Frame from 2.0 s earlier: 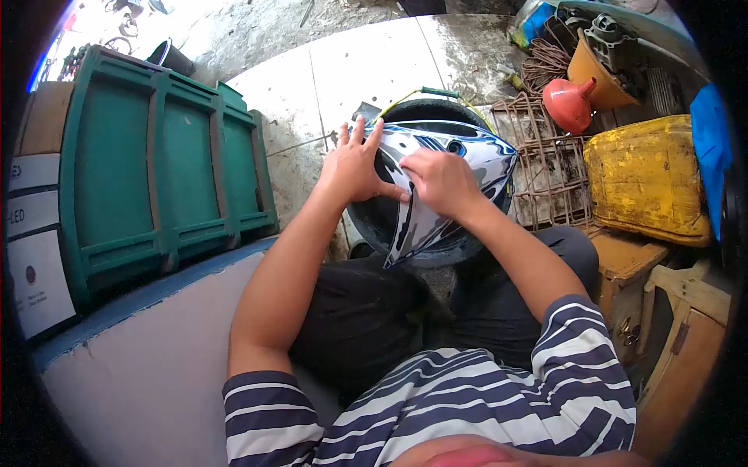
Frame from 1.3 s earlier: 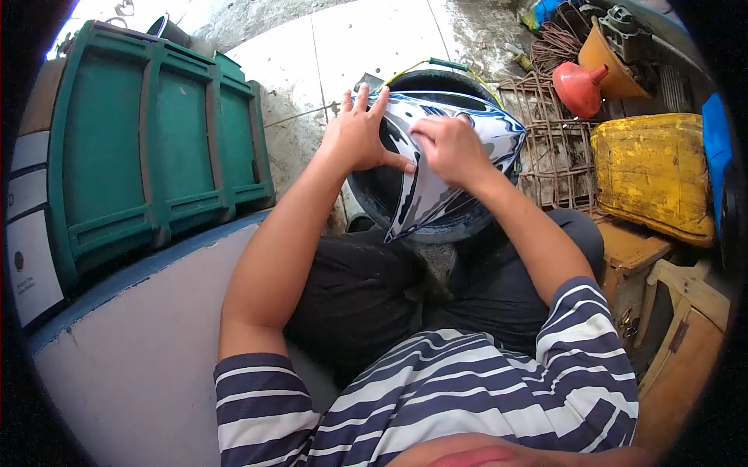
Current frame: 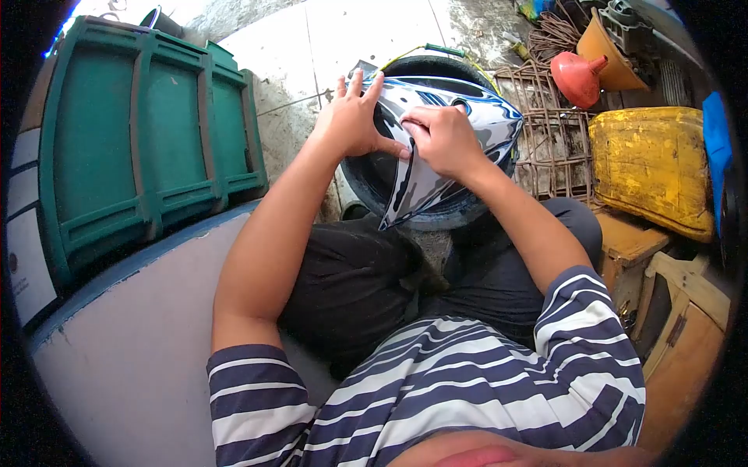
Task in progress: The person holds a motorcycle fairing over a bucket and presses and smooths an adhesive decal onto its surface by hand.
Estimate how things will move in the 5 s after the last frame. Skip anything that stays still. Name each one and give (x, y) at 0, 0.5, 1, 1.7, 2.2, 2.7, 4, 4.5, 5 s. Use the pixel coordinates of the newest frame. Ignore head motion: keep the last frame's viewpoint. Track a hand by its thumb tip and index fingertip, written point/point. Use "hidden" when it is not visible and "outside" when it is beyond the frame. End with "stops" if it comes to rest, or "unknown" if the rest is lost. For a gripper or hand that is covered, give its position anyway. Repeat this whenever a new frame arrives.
right hand: (412, 121)/(410, 118) (411, 122)/(411, 119) (407, 126)/(408, 123) (412, 120)/(411, 116) (419, 114)/(418, 113) (423, 109)/(422, 106) (418, 113)/(418, 111) (421, 114)/(421, 113) (409, 128)/(407, 124)

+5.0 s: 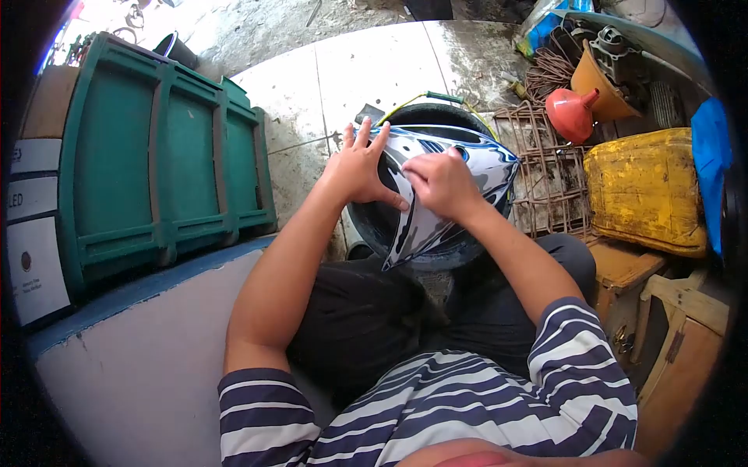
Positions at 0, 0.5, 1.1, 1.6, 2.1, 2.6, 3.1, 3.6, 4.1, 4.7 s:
right hand: (411, 175)/(409, 171) (409, 175)/(407, 171) (412, 170)/(412, 169) (407, 175)/(407, 173) (405, 177)/(405, 172) (410, 174)/(411, 170) (415, 167)/(412, 166) (420, 164)/(415, 160) (417, 161)/(417, 158) (413, 166)/(410, 163)

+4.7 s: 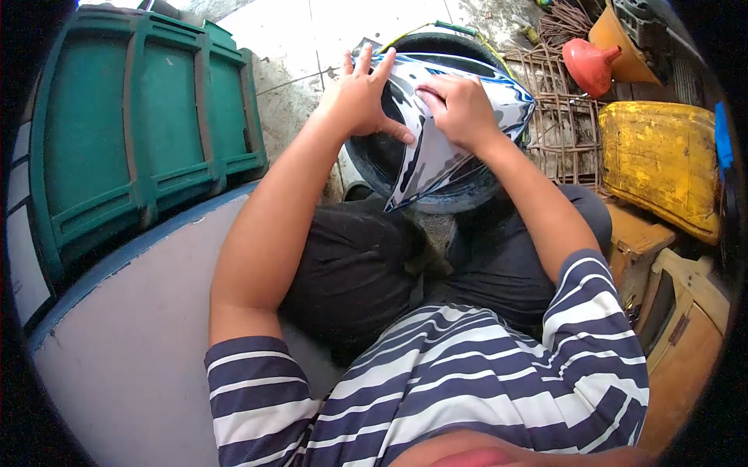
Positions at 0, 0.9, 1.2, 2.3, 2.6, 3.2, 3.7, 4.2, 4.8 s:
right hand: (422, 95)/(418, 93) (422, 105)/(418, 100) (422, 104)/(417, 100) (417, 99)/(413, 93) (414, 99)/(412, 95) (417, 101)/(415, 95) (421, 111)/(418, 103) (420, 106)/(419, 99) (419, 104)/(417, 100)

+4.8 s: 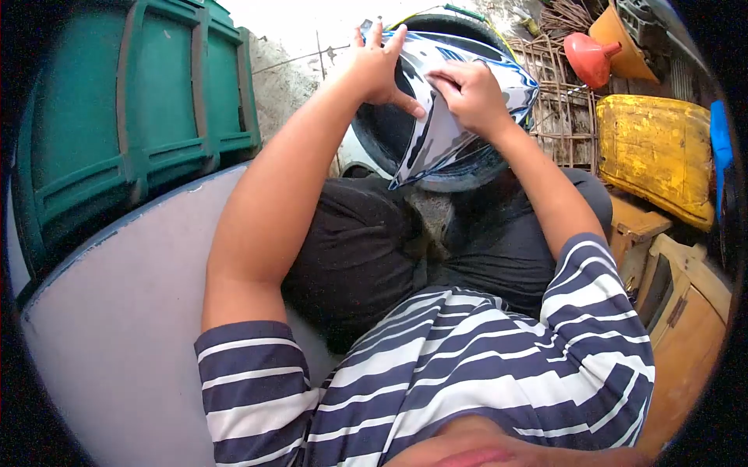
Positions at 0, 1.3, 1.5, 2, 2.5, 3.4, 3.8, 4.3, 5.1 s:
right hand: (432, 78)/(428, 75) (438, 87)/(435, 82) (431, 75)/(426, 70) (441, 90)/(436, 85) (433, 81)/(428, 77) (447, 114)/(439, 97) (442, 97)/(427, 84) (439, 88)/(423, 75) (445, 92)/(429, 80)

